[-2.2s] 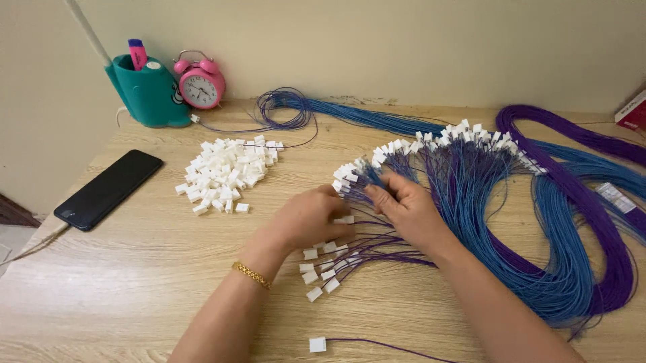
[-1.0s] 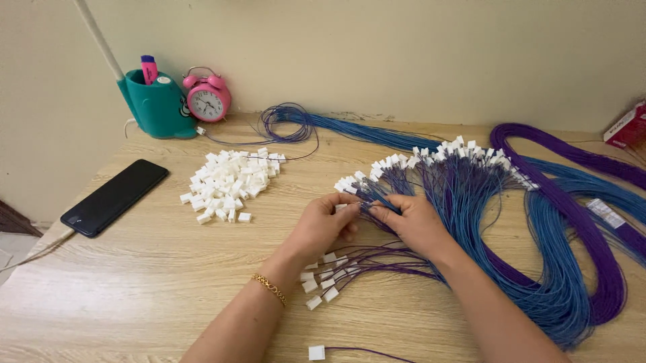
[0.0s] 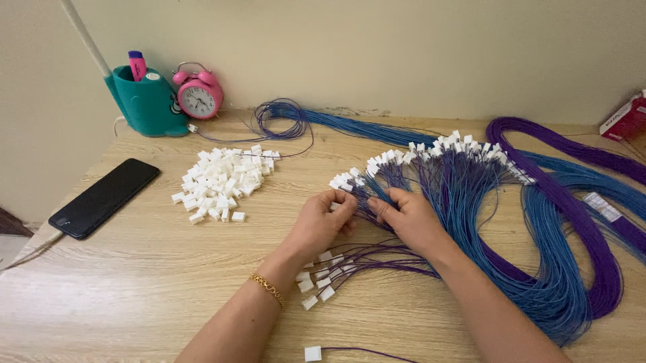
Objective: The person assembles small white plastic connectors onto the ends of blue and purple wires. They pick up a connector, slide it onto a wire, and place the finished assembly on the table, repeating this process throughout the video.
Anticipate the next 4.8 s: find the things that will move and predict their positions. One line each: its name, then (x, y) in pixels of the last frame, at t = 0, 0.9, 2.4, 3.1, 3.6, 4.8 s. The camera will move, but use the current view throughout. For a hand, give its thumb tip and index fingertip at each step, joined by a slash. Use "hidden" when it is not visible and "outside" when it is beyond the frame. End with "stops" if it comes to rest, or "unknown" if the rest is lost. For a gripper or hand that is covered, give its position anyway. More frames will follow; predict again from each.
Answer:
bunch of blue wires: (382, 194) (383, 187) (396, 198) (396, 196) (393, 199) (378, 190)
white connector on purple wire: (334, 206) hidden (355, 205) (355, 204) (354, 205) hidden
left hand: (353, 203)/(355, 203) (351, 201)/(355, 195) (349, 202)/(357, 199) (349, 201)/(356, 197) (349, 202)/(356, 197) (350, 193)/(352, 185)
right hand: (369, 196)/(377, 211) (369, 201)/(369, 203) (379, 208)/(382, 208) (380, 205)/(382, 206) (376, 209)/(381, 208) (371, 198)/(372, 205)

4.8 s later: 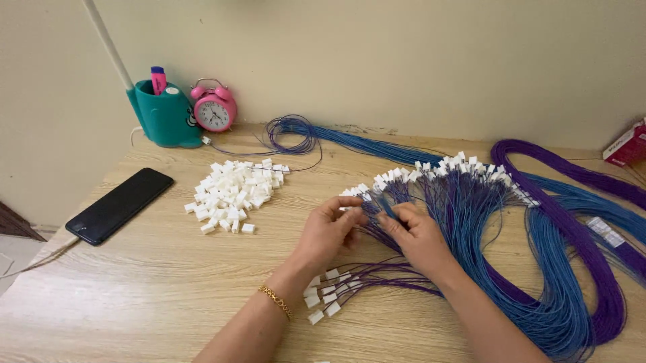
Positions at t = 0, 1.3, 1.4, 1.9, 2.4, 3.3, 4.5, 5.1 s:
bunch of blue wires: (387, 209) (395, 215) (396, 215) (397, 216) (397, 216) (388, 218) (391, 207) (379, 214)

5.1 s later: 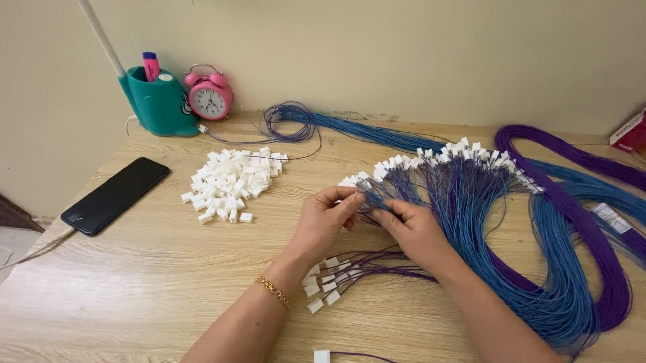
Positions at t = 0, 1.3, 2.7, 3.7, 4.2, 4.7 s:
bunch of blue wires: (378, 203) (394, 202) (398, 202) (394, 202) stops
left hand: (360, 197)/(361, 194) (324, 265)/(324, 256) (348, 203)/(356, 194) stops
right hand: (375, 210)/(371, 217) (381, 209)/(382, 209) (384, 211)/(385, 207) (384, 209)/(389, 207) (381, 212)/(386, 209) (379, 209)/(381, 208)

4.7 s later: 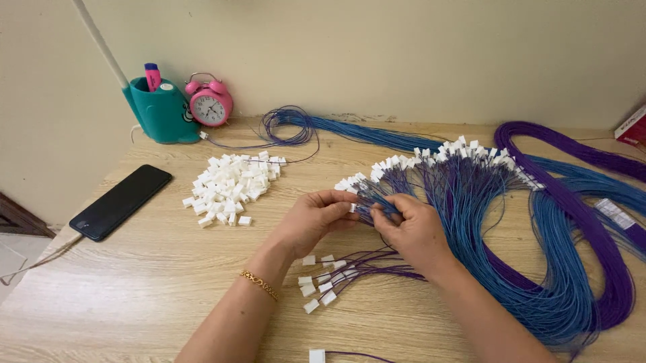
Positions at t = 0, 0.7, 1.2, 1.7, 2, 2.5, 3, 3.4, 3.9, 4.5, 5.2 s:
bunch of blue wires: (386, 205) (387, 195) (368, 210) (367, 210) (365, 211) (380, 206) (376, 210) (374, 208) (379, 200) (388, 207) (394, 196)
white connector on purple wire: (353, 208) (355, 206) (345, 220) (344, 219) (344, 219) hidden hidden hidden hidden hidden hidden
white connector on purple wire: (327, 260) (327, 260) (327, 260) (327, 241) (326, 230) (326, 212) (352, 210) (357, 210) (355, 207) (357, 205) (359, 201)
left hand: (349, 206)/(355, 199) (352, 205)/(356, 197) (343, 226)/(342, 216) (342, 266)/(342, 261) (342, 252)/(345, 248) (343, 221)/(347, 214) (344, 209)/(352, 201) (354, 216)/(354, 204) (352, 205)/(357, 196) (351, 202)/(354, 200) (355, 195)/(361, 191)
right hand: (372, 209)/(375, 208) (378, 199)/(383, 201) (366, 219)/(366, 219) (366, 218)/(366, 220) (366, 218)/(365, 226) (372, 211)/(373, 211) (365, 213)/(368, 223) (363, 213)/(365, 220) (378, 199)/(380, 219) (375, 209)/(378, 210) (376, 200)/(378, 199)

